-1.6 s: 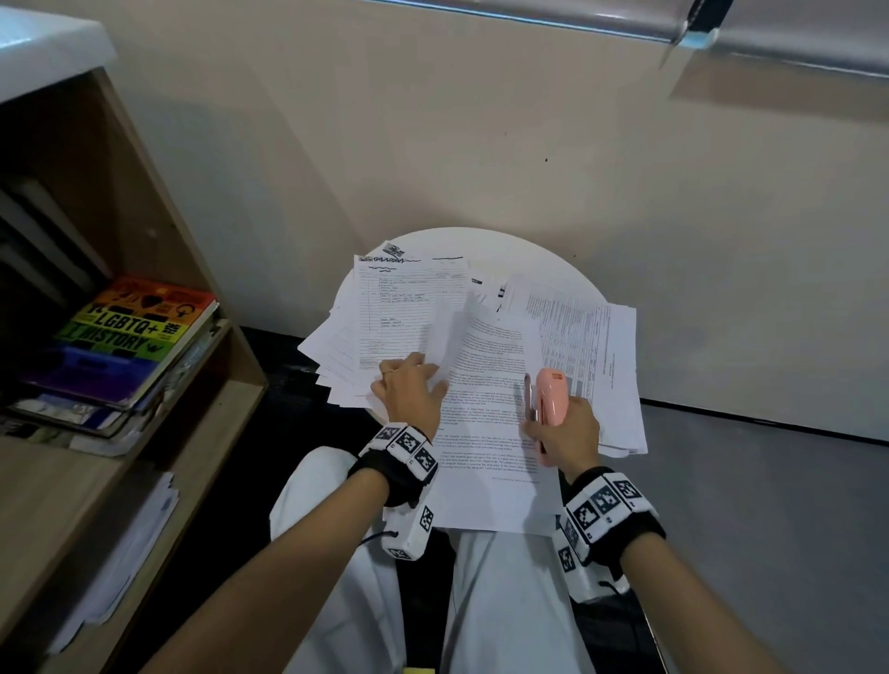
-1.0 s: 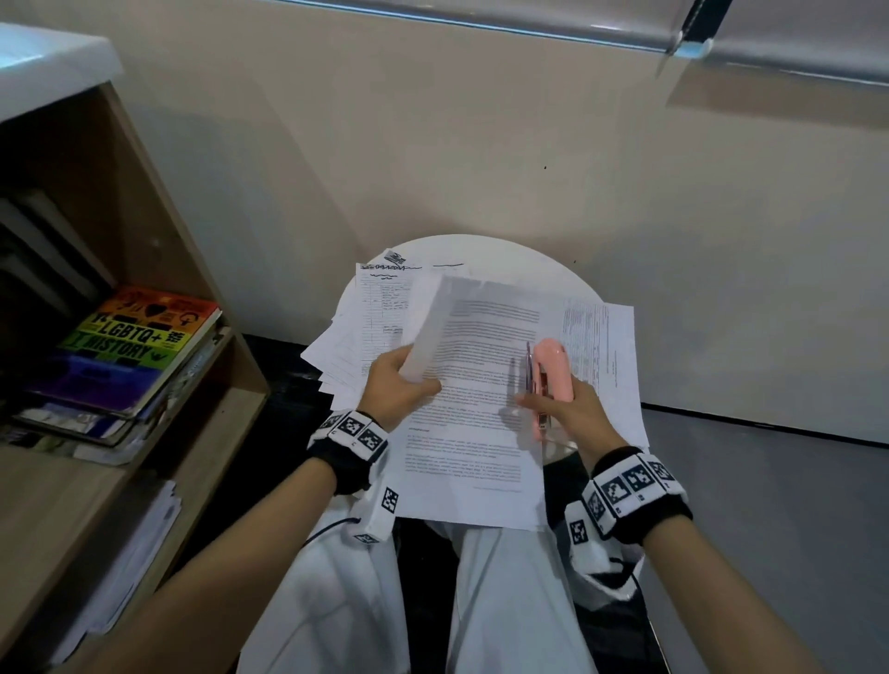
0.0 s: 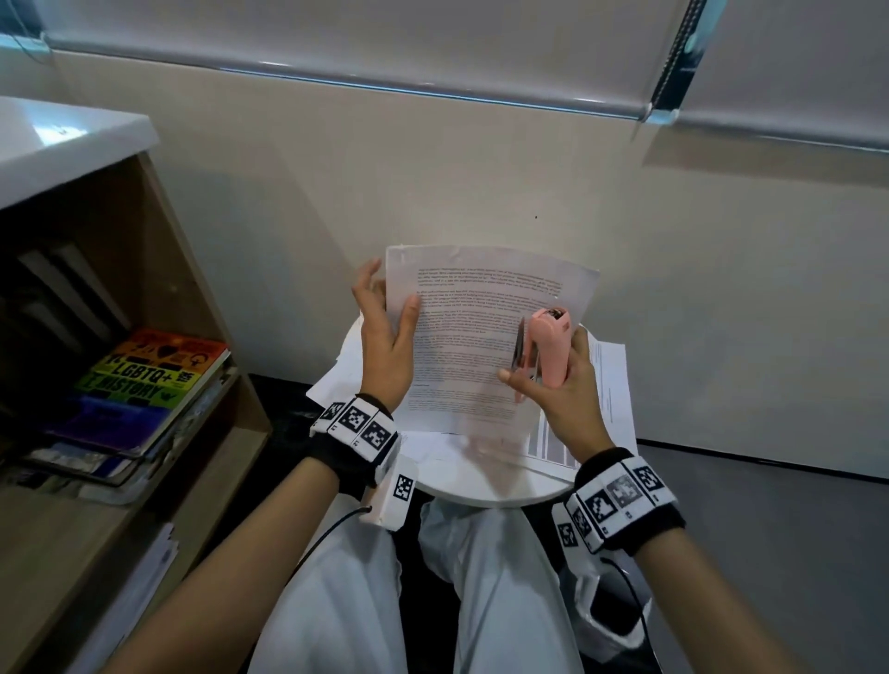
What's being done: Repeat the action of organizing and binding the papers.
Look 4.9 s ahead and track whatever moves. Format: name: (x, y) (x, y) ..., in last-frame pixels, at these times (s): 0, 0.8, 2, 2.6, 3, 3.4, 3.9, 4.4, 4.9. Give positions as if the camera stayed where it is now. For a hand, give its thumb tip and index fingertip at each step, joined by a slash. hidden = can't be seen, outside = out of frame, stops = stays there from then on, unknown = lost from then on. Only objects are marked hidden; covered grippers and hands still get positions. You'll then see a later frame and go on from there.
pink stapler: (547, 347) (578, 149) (580, 300) (613, 390) (597, 383) (545, 429) (545, 430) (550, 432) (571, 412)
stack of printed text pages: (476, 342) (472, 328) (470, 337) (556, 390) (543, 388) (544, 366) stops
stack of forms with black scribbles: (405, 360) (405, 360) (405, 360) (405, 360) (405, 360) (429, 346) (400, 378) (403, 373) (464, 424)
left hand: (415, 294)/(391, 267) (423, 284)/(433, 299) (424, 314)/(420, 291) (406, 395)/(356, 387) (406, 398)/(357, 382) (385, 366)/(370, 372) (348, 417)/(330, 370) (354, 385)/(323, 387) (422, 468)/(392, 459)
right hand: (498, 371)/(521, 336) (523, 119)/(548, 125) (562, 264)/(548, 287) (586, 370)/(600, 386) (576, 372)/(600, 379) (520, 419)/(546, 402) (520, 417)/(551, 396) (526, 413)/(537, 421) (548, 394)/(554, 410)

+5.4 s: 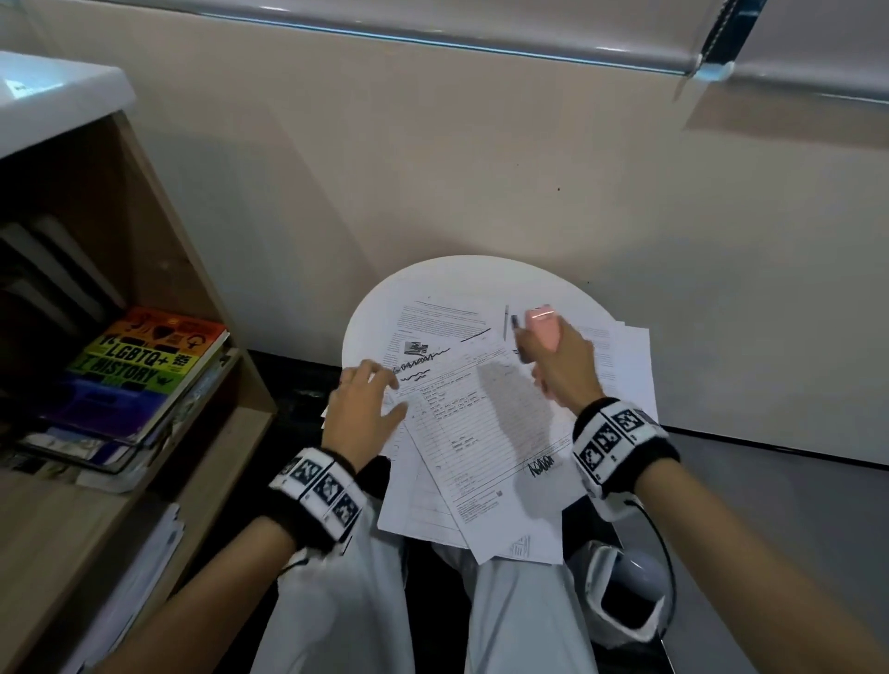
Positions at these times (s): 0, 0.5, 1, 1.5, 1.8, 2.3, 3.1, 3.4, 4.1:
pink stapler: (545, 338) (457, 368) (449, 358) (477, 341) (530, 373) (522, 369) (514, 356) (518, 336) (687, 471)
left hand: (406, 398)/(396, 382) (438, 422)/(429, 369) (438, 423)/(434, 377) (439, 422)/(433, 378) (472, 391)/(442, 359) (496, 409)/(496, 375) (496, 410)/(500, 374) (497, 408)/(499, 367) (630, 416)/(633, 417)
right hand: (520, 330)/(528, 330) (444, 364)/(467, 363) (447, 365)/(461, 351) (470, 344)/(489, 339) (514, 369)/(538, 372) (514, 368)/(536, 367) (509, 364)/(527, 351) (511, 340)/(529, 337) (671, 478)/(687, 457)

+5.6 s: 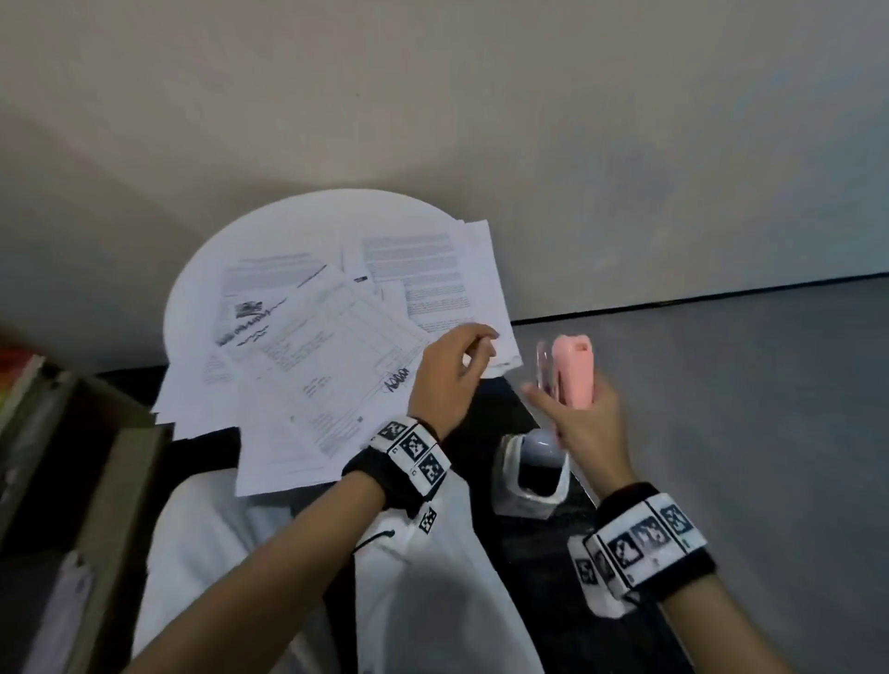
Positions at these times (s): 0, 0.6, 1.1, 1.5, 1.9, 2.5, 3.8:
pink stapler: (574, 375) (419, 301) (464, 305) (472, 314) (468, 341) (449, 369) (366, 257)
stack of forms with black scribbles: (333, 368) (333, 368) (334, 374) (354, 390) (338, 400) (345, 394) (235, 261)
left hand: (486, 340)/(495, 337) (288, 384)/(245, 382) (276, 408)/(246, 384) (262, 398)/(253, 381) (270, 373)/(262, 394) (293, 388)/(278, 385) (160, 240)/(159, 231)
right hand: (523, 387)/(550, 381) (414, 334)/(428, 315) (429, 336)/(455, 327) (444, 348)/(460, 337) (444, 374)/(455, 365) (428, 398)/(441, 391) (328, 300)/(344, 241)

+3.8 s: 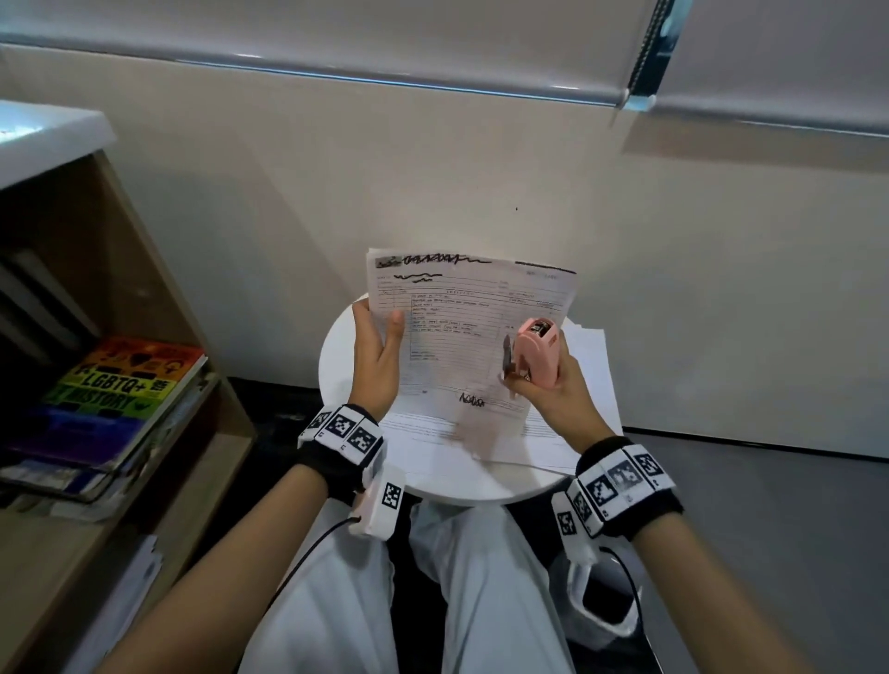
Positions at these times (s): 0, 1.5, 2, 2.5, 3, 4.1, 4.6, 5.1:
pink stapler: (539, 353) (439, 180) (431, 187) (555, 351) (617, 379) (530, 427) (530, 424) (551, 401)
stack of forms with black scribbles: (461, 341) (467, 393) (454, 408) (455, 380) (563, 384) (539, 373) stops
stack of printed text pages: (422, 348) (422, 348) (422, 348) (422, 348) (422, 348) (362, 389) (358, 356) (456, 456)
left hand: (396, 308)/(392, 299) (391, 292)/(407, 310) (389, 290)/(401, 310) (379, 303)/(393, 310) (423, 389)/(364, 381) (320, 389)/(302, 400) (320, 362)/(314, 355) (401, 458)/(399, 428)
right hand: (500, 381)/(520, 335) (411, 143)/(411, 172) (402, 168)/(404, 199) (540, 330)/(519, 350) (596, 365)/(602, 380) (505, 419)/(530, 394) (504, 406)/(517, 408) (533, 388)/(535, 402)

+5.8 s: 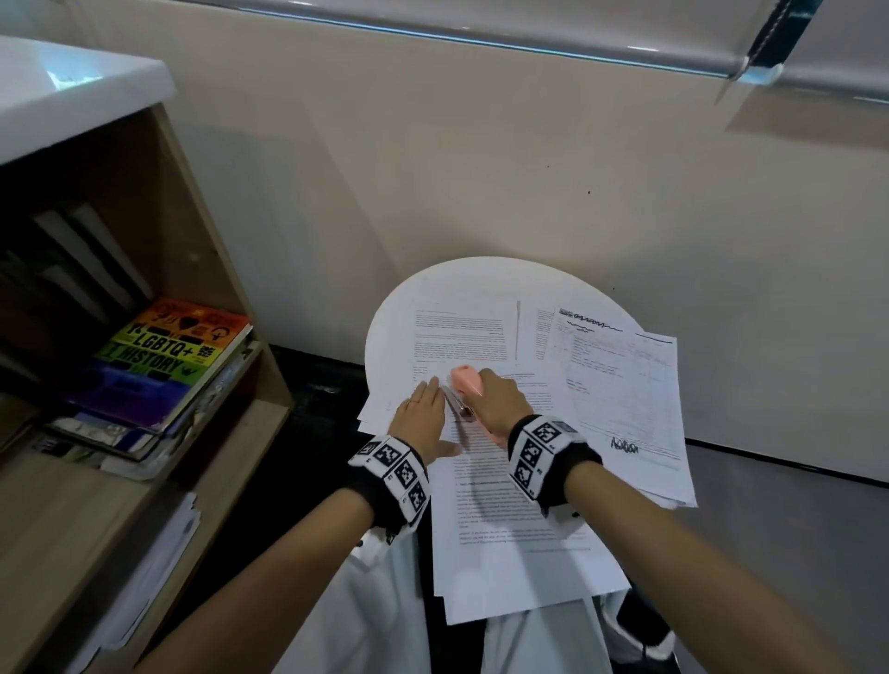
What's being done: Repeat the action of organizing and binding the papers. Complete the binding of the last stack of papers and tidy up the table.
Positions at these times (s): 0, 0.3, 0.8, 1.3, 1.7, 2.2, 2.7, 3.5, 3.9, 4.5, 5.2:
pink stapler: (471, 392) (460, 384) (459, 375) (462, 355) (551, 388) (542, 384) (535, 374) (556, 360) (599, 422) (861, 591) outside
left hand: (460, 445)/(438, 379) (460, 450)/(442, 381) (458, 452)/(444, 383) (460, 443)/(442, 389) (476, 406)/(449, 374) (511, 430)/(519, 379) (511, 433)/(516, 388) (521, 407)/(519, 379) (572, 422)/(561, 404) (726, 476)/(733, 488) (668, 602)/(677, 608)
right hand: (459, 389)/(475, 387) (456, 383)/(473, 377) (455, 379)/(471, 373) (461, 363)/(475, 354) (539, 386)/(558, 389) (540, 389)/(555, 382) (536, 385)/(550, 370) (547, 369)/(559, 369) (588, 429)/(596, 428) (837, 588)/(844, 584) outside

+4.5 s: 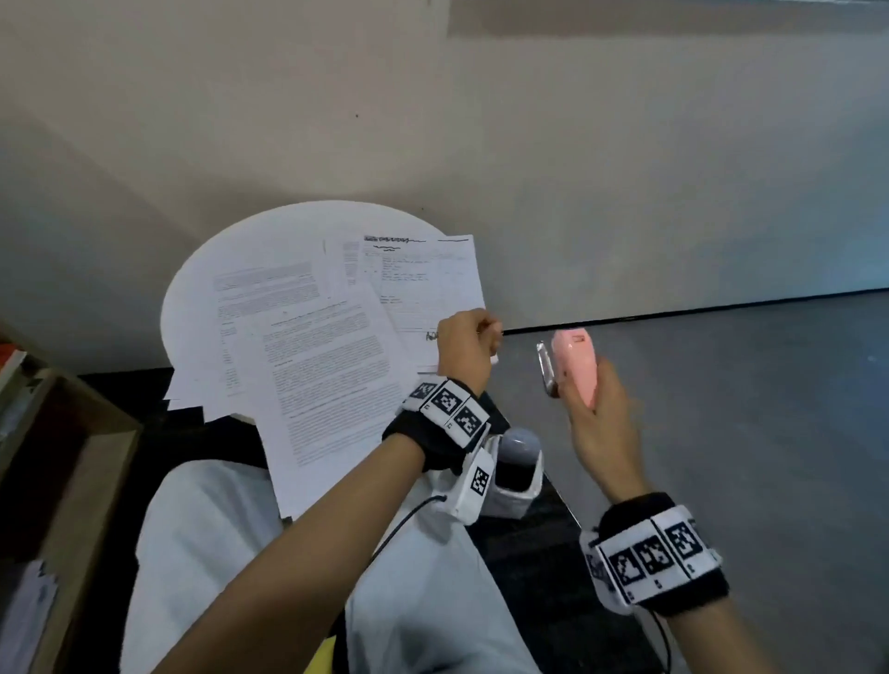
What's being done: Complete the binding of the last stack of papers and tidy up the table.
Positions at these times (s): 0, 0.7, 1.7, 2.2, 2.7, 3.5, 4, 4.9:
pink stapler: (576, 368) (720, 534) (469, 309) (369, 310) (418, 302) (401, 306) (400, 214) (393, 113)
stack of printed text pages: (331, 389) (331, 389) (331, 389) (331, 389) (334, 390) (323, 396) (248, 249) (243, 217)
left hand: (492, 325)/(500, 333) (518, 451)/(525, 452) (377, 266)/(383, 285) (287, 392)/(243, 373) (253, 404)/(229, 388) (246, 344)/(240, 330) (148, 221)/(137, 205) (167, 169)/(180, 187)
right hand: (562, 372)/(569, 369) (705, 530)/(706, 530) (430, 333)/(447, 323) (350, 339)/(373, 321) (396, 331)/(410, 323) (389, 338)/(398, 325) (351, 245)/(361, 220) (317, 127)/(377, 96)

